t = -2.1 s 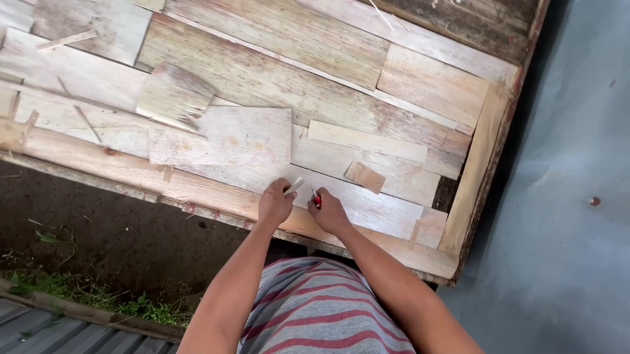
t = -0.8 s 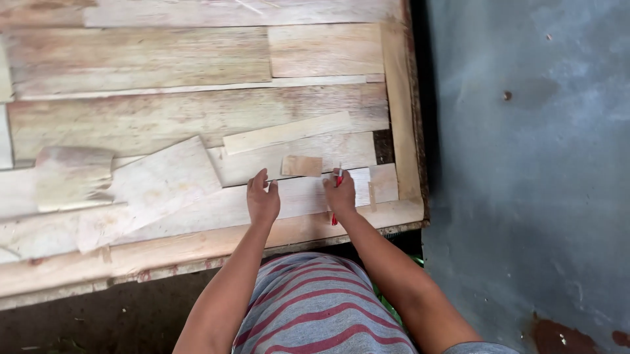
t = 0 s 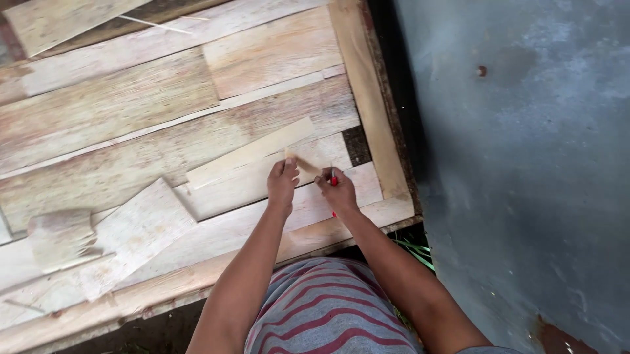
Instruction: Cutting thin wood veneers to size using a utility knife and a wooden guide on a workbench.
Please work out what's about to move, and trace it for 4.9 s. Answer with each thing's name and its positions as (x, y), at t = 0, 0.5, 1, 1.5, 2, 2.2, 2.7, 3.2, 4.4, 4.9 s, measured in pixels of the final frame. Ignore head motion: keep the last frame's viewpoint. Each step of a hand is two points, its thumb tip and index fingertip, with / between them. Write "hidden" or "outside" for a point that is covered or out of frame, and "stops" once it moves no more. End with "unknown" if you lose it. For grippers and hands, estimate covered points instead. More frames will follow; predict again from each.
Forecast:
red utility knife: (334, 183) (371, 188) (376, 189) (375, 189) (375, 188) (375, 189) (375, 188) (423, 179) (411, 154) (411, 158)
small tan veneer patch: (304, 164) (361, 148) (359, 145) (359, 147) (358, 147) (359, 147) (360, 146) (361, 146) (358, 143) (357, 142)
left hand: (290, 160)/(294, 161) (337, 142)/(338, 135) (337, 141)/(340, 133) (340, 142)/(343, 132) (332, 142)/(337, 132) (338, 143)/(342, 132) (340, 145)/(348, 133) (354, 156)/(350, 132) (352, 156)/(350, 133) (353, 154)/(347, 129)
right hand: (317, 178)/(320, 175) (360, 170)/(367, 172) (367, 166)/(366, 171) (366, 168)/(365, 169) (365, 166)/(368, 170) (364, 167)/(368, 171) (365, 167)/(367, 171) (377, 173)/(378, 167) (370, 164)/(366, 163) (369, 165)/(366, 165)

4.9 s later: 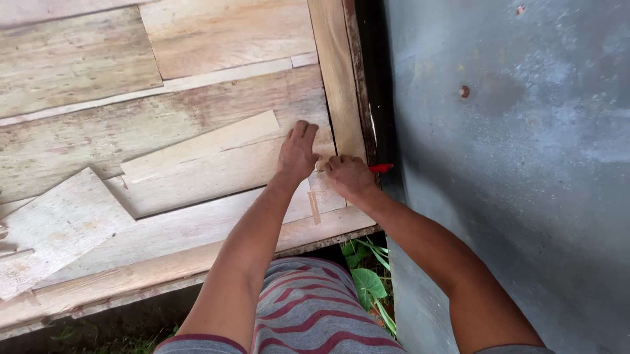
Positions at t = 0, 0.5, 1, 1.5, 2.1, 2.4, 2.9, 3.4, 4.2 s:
red utility knife: (379, 168) (378, 177) (376, 190) (340, 193) (200, 230) (148, 285) (146, 289) (139, 299) (157, 294)
small tan veneer patch: (324, 146) (319, 152) (320, 156) (276, 162) (128, 237) (85, 292) (102, 314) (134, 311) (143, 292)
left hand: (318, 157)/(315, 129) (314, 147)/(300, 137) (311, 167)/(311, 158) (269, 171)/(268, 171) (128, 246)/(137, 246) (91, 302)/(101, 301) (106, 320)/(117, 319) (142, 305)/(150, 305) (138, 297)/(139, 299)
right hand: (335, 170)/(332, 169) (331, 177)/(326, 170) (334, 185)/(328, 177) (290, 192)/(287, 184) (161, 257)/(165, 250) (122, 292)/(131, 283) (132, 298)/(132, 295) (137, 311)/(132, 299) (162, 301)/(145, 295)

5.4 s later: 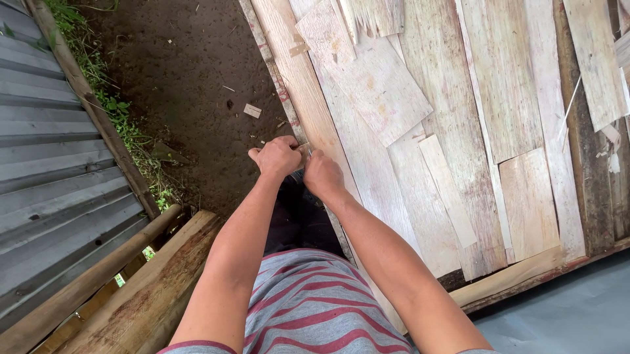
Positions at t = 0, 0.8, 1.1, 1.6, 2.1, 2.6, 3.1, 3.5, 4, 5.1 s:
red utility knife: (309, 154) (332, 175) (314, 160) (310, 153) (310, 153) (308, 158) (308, 170) (313, 175) (360, 198) (435, 324)
small tan veneer patch: (300, 152) (305, 155) (305, 156) (302, 155) (303, 154) (302, 153) (303, 154) (305, 157) (333, 161) (435, 293)
left hand: (299, 149)/(299, 153) (297, 148)/(296, 158) (298, 149)/(296, 158) (301, 149)/(297, 155) (299, 149)/(296, 158) (301, 151)/(295, 158) (301, 152)/(295, 154) (301, 151)/(296, 151) (330, 151)/(336, 146) (438, 287)/(442, 282)
right hand: (307, 160)/(316, 162) (317, 168)/(330, 162) (312, 169)/(321, 162) (308, 167)/(317, 163) (308, 167)/(315, 162) (313, 168)/(315, 165) (312, 178)/(317, 172) (319, 189)/(323, 184) (355, 179)/(358, 175) (448, 312)/(449, 312)

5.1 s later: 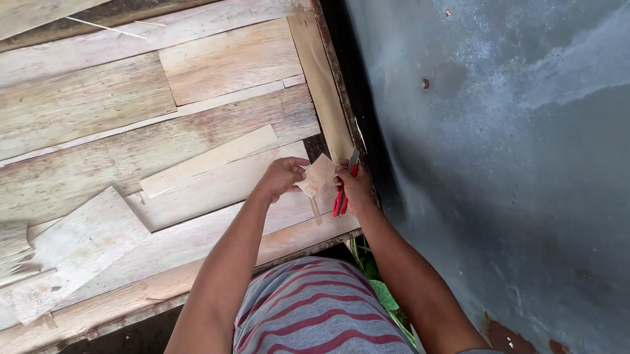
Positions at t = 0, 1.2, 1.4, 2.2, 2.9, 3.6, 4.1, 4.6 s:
red utility knife: (346, 183) (342, 185) (341, 185) (341, 176) (343, 175) (188, 174) (178, 167) (110, 201)
small tan veneer patch: (316, 175) (319, 153) stops
long cream veneer strip: (209, 161) (209, 161) (209, 161) (209, 161) (209, 161) (209, 161) (217, 157) (163, 192)
left hand: (305, 177)/(307, 164) (304, 139)/(314, 133) (303, 140)/(312, 133) (314, 158)/(312, 132) (290, 166)/(280, 143) (142, 245)/(104, 232) (96, 255)/(69, 232) (73, 280)/(69, 279)
right hand: (334, 168)/(339, 162) (329, 176)/(331, 170) (328, 175)/(330, 171) (330, 176)/(329, 170) (329, 170)/(331, 169) (193, 184)/(177, 157) (183, 176)/(183, 165) (120, 212)/(119, 200)

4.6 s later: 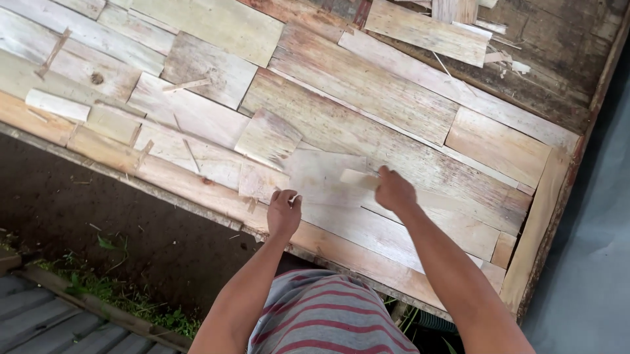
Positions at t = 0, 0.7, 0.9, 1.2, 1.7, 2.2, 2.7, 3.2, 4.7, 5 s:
red utility knife: (378, 174) (286, 192) (294, 176) (281, 167) (316, 87) outside outside (367, 144) (381, 176) (397, 113)
long cream veneer strip: (404, 194) (269, 184) (268, 182) (264, 167) (291, 97) (343, 7) outside outside stops
curled veneer piece with ragged edge: (269, 139) (269, 139) (276, 144) (272, 141) (303, 58) outside outside stops
wide whitish veneer sheet: (307, 182) (307, 182) (307, 182) (307, 182) (307, 182) (307, 182) (307, 182) (307, 182) (334, 125) (349, 57)
left hand: (300, 200)/(295, 196) (244, 179)/(249, 180) (229, 148)/(233, 151) (237, 132)/(239, 139) (265, 38)/(267, 50) outside outside (261, 103)/(261, 108) (269, 113)/(263, 121) (290, 48)/(283, 35)
right hand: (380, 186)/(381, 178) (265, 183)/(275, 170) (285, 154)/(300, 156) (274, 146)/(285, 150) (288, 69)/(314, 69) outside outside (357, 140)/(370, 139) (388, 157)/(389, 159) (399, 92)/(403, 94)

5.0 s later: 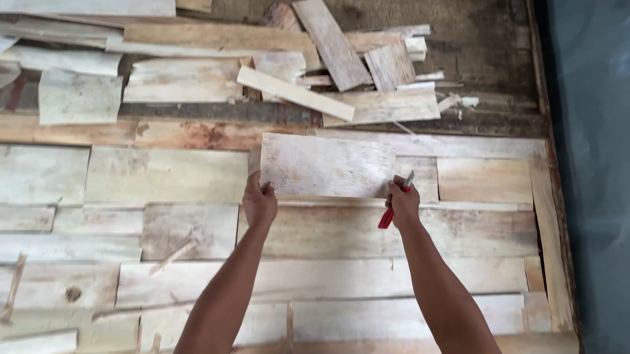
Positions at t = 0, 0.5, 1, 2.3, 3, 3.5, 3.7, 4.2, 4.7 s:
red utility knife: (396, 202) (384, 123) (321, 248) (261, 312) (177, 274) (160, 273) (128, 274) (121, 311) (162, 230)
wide whitish veneer sheet: (328, 166) (320, 84) (319, 92) stops
thin wood splinter: (204, 321) (204, 321) (204, 321) (174, 324) (51, 310) (63, 289) (67, 280) (78, 261) (157, 178)
long narrow veneer sliver: (143, 311) (143, 311) (143, 311) (143, 309) (31, 318) stops
short narrow veneer stick: (173, 258) (173, 258) (173, 258) (173, 258) (173, 258) (138, 265) (124, 268) (105, 306) (153, 232)
small white veneer rectangle: (37, 343) (37, 343) (37, 343) (37, 343) (37, 343) (39, 336) (40, 336) (95, 305) (163, 215)
left hand: (270, 186)/(259, 174) (268, 107)/(255, 90) (240, 254)/(240, 246) (198, 335)/(199, 335) (61, 340)/(47, 328) (62, 336)/(54, 322) (60, 340)/(55, 323) (92, 284)/(101, 288) (165, 198)/(168, 193)
right hand: (389, 182)/(393, 180) (378, 107)/(384, 102) (311, 250)/(312, 241) (255, 323)/(260, 316) (173, 282)/(172, 267) (146, 269)/(151, 262) (123, 279)/(133, 273) (97, 294)/(114, 287) (137, 211)/(154, 210)

